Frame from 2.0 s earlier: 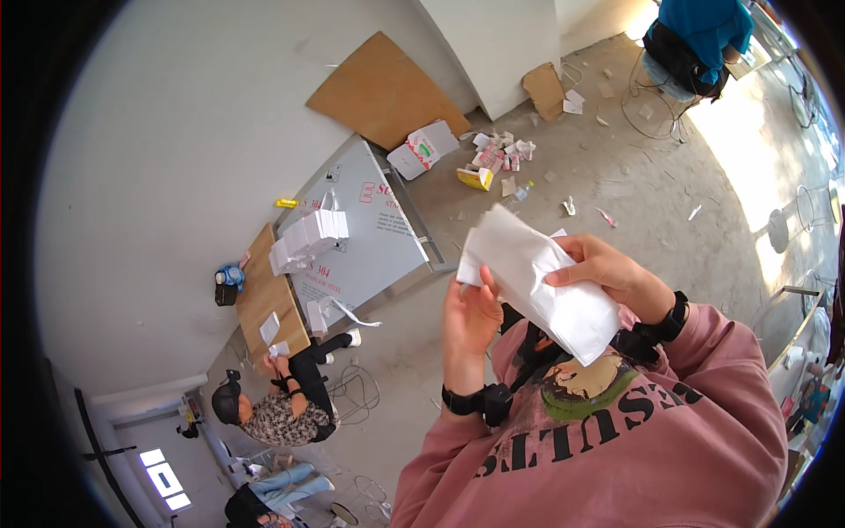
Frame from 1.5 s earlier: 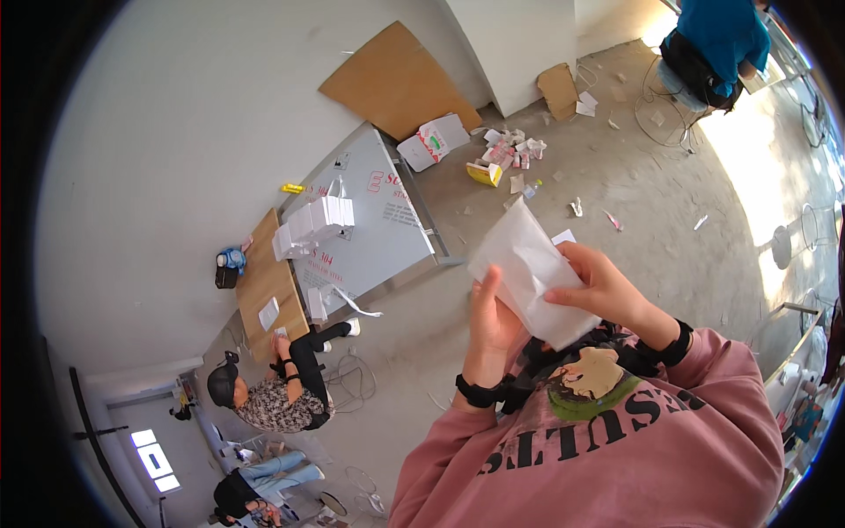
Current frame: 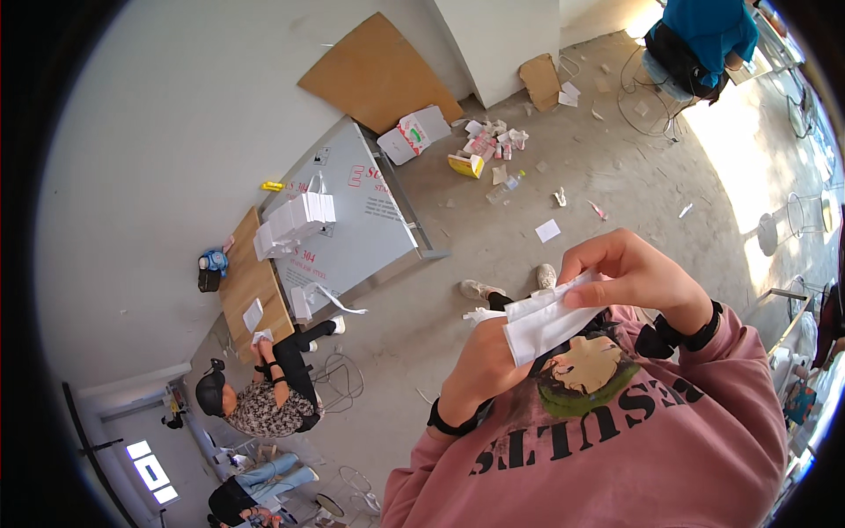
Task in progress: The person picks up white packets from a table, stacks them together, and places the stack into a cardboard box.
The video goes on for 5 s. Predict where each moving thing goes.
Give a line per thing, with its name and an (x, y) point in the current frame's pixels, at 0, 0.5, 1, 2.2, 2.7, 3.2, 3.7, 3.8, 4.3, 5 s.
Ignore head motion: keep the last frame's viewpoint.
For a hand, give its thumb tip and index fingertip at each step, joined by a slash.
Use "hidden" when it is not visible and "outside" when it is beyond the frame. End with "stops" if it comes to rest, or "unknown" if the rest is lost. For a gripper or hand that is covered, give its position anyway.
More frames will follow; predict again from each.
stack of white paper packets: (541, 317) (549, 323) (543, 334) (533, 324) (504, 285) (515, 280) (513, 280) (513, 283) (548, 265) (590, 231)
left hand: (540, 349)/(553, 316) (530, 327)/(508, 274) (535, 319)/(485, 267) (532, 334)/(541, 309) (490, 266)/(503, 254) (483, 262)/(505, 251) (499, 258)/(498, 240) (502, 260)/(498, 237) (545, 242)/(549, 228) (601, 162)/(620, 171)
right hand: (574, 306)/(559, 292) (568, 305)/(559, 310) (569, 294)/(566, 296) (557, 244)/(552, 253) (588, 172)/(580, 173) (556, 338)/(547, 328) (553, 364)/(539, 344) (555, 329)/(546, 282) (552, 261)/(565, 224) (588, 273)/(582, 263)

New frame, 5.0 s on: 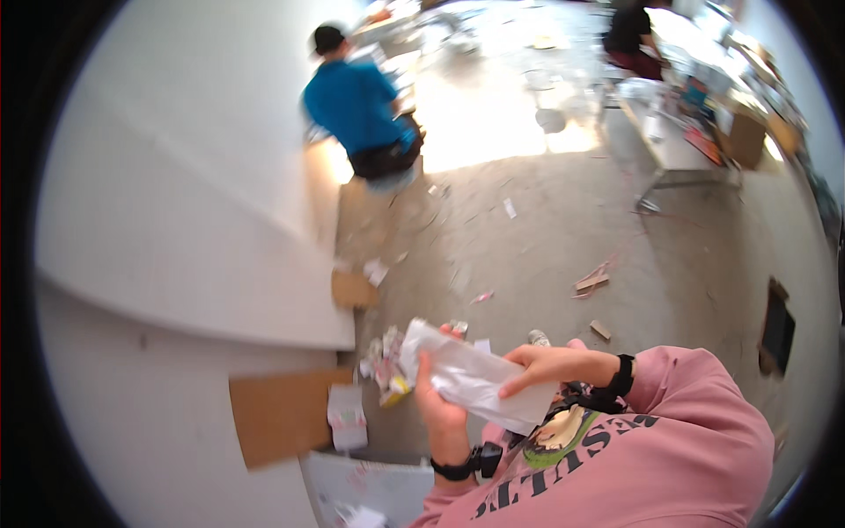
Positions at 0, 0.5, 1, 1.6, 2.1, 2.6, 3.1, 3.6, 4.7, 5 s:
stack of white paper packets: (475, 378) (524, 282) (578, 174) (540, 88) (515, 59) (513, 27) (489, 13) (462, 4) (419, 8) (417, 9)
left hand: (427, 349)/(442, 327) (474, 236)/(474, 223) (530, 142)/(551, 140) (528, 60)/(535, 64) (504, 37)/(504, 41) (496, 13)/(493, 17) (468, 3)/(468, 6) (439, 3)/(441, 4) (404, 14)/(407, 14) (408, 11)/(411, 13)
right hand: (504, 394)/(499, 386) (568, 315)/(548, 304) (609, 205)/(589, 204) (592, 107)/(569, 115) (550, 70)/(539, 77) (542, 34)/(537, 38) (516, 16)/(514, 18) (484, 2)/(483, 4) (435, 0)/(434, 3) (430, 1)/(429, 3)

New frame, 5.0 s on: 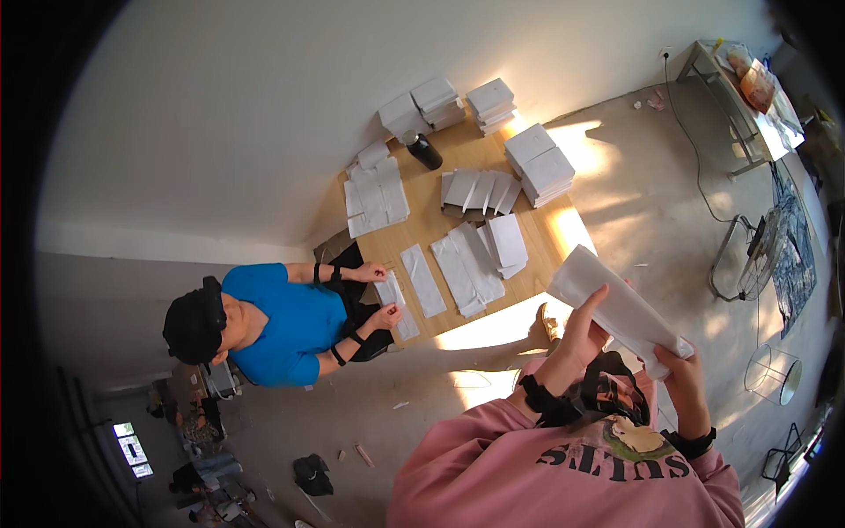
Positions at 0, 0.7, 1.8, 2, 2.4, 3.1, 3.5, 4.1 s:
stack of white paper packets: (621, 310) (743, 326) (801, 430) (799, 441) hidden hidden hidden hidden
left hand: (601, 287)/(616, 281) (750, 329)/(747, 314) (806, 431)/(801, 429) unknown
right hand: (660, 349)/(658, 338) (733, 373)/(747, 340) (796, 437)/(793, 429) (795, 446)/(792, 439) unknown

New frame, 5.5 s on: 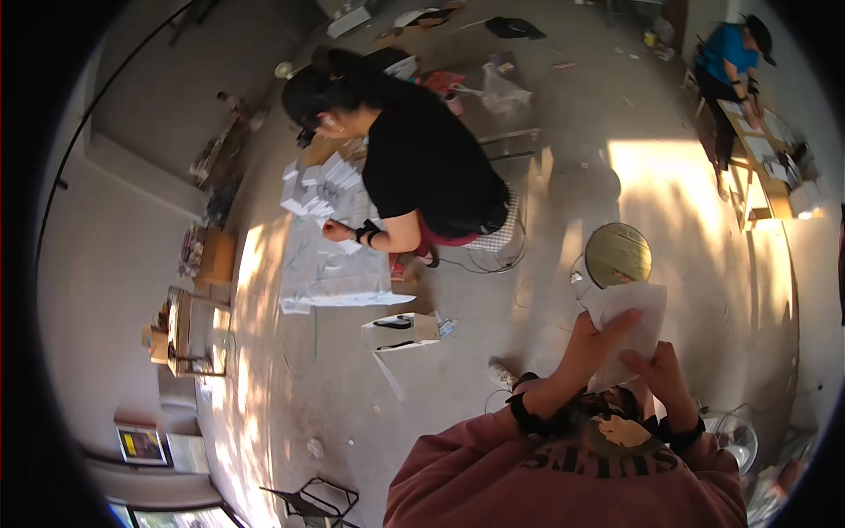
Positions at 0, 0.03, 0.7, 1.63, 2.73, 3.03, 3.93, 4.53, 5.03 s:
stack of white paper packets: (623, 333) (638, 334) (751, 288) (789, 193) (696, 42) (673, 25) (658, 2) outside outside
left hand: (632, 317)/(632, 309) (647, 317)/(647, 310) (750, 273)/(745, 284) (780, 176)/(784, 186) (701, 43)/(698, 45) (674, 26)/(677, 33) outside/(658, 8) outside/(653, 6) (641, 1)/(647, 6)
right hand: (626, 355)/(620, 351) (638, 355)/(632, 352) (749, 319)/(747, 314) (800, 213)/(794, 215) (707, 47)/(709, 49) (682, 26)/(683, 28) (670, 4)/(669, 3) (664, 1)/outside (667, 1)/outside

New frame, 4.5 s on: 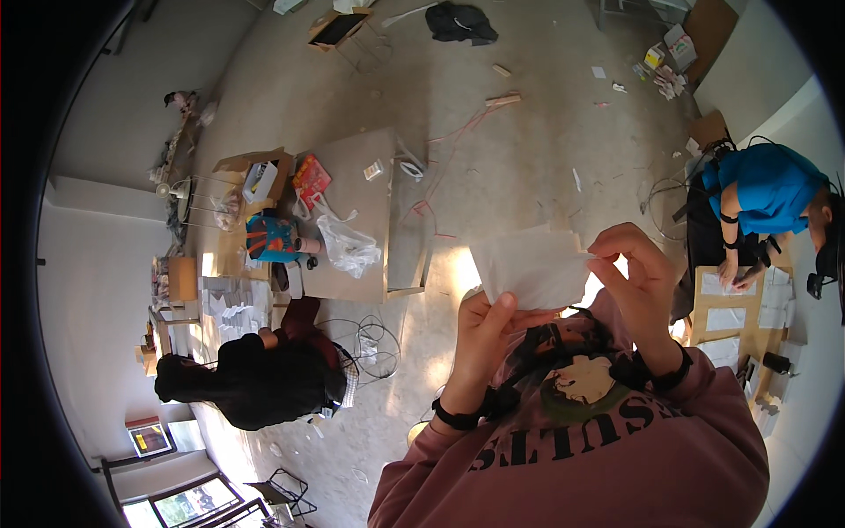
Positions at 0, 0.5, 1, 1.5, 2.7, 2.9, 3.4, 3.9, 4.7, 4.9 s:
stack of white paper packets: (531, 268) (522, 276) (538, 294) (535, 286) (481, 131) (447, 93) (445, 31) outside outside outside
left hand: (496, 285)/(534, 284) (485, 284)/(512, 280) (531, 316)/(531, 299) (491, 304)/(509, 293) (466, 148)/(473, 143) (434, 113)/(443, 111) (445, 53)/(447, 43) outside outside outside
right hand: (594, 266)/(599, 256) (593, 296)/(591, 289) (590, 286)/(595, 265) (603, 306)/(604, 299) (523, 125)/(527, 108) (484, 89)/(488, 78) (463, 19)/(459, 7) outside outside outside

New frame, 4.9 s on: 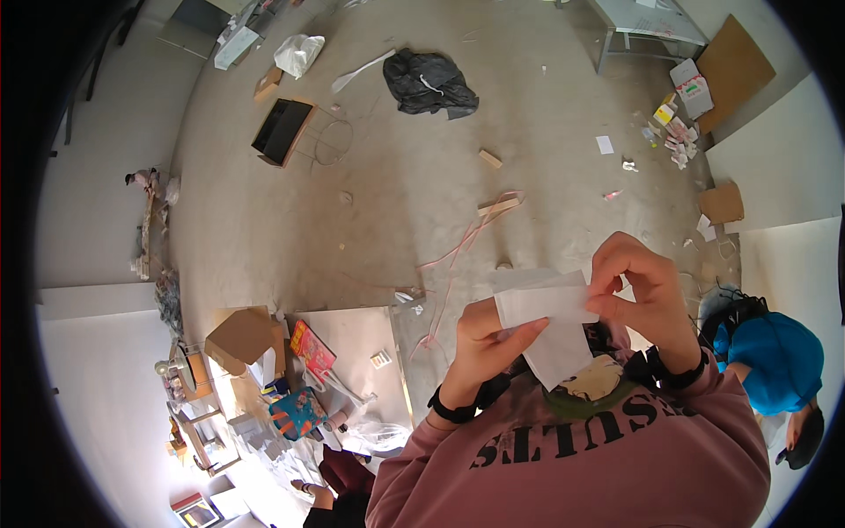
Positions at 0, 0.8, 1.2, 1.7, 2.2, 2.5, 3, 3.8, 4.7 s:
stack of white paper packets: (544, 314) (555, 320) (569, 322) (589, 271) (583, 69) (563, 31) outside outside outside
left hand: (541, 322)/(547, 302) (544, 338)/(549, 313) (544, 352)/(571, 304) (574, 217)/(599, 249) (576, 96)/(584, 95) (567, 34)/(574, 35) outside outside outside
right hand: (589, 311)/(594, 289) (600, 308)/(595, 275) (634, 343)/(637, 337) (628, 244)/(591, 269) (628, 57)/(586, 54) (613, 37)/(562, 33) outside outside outside

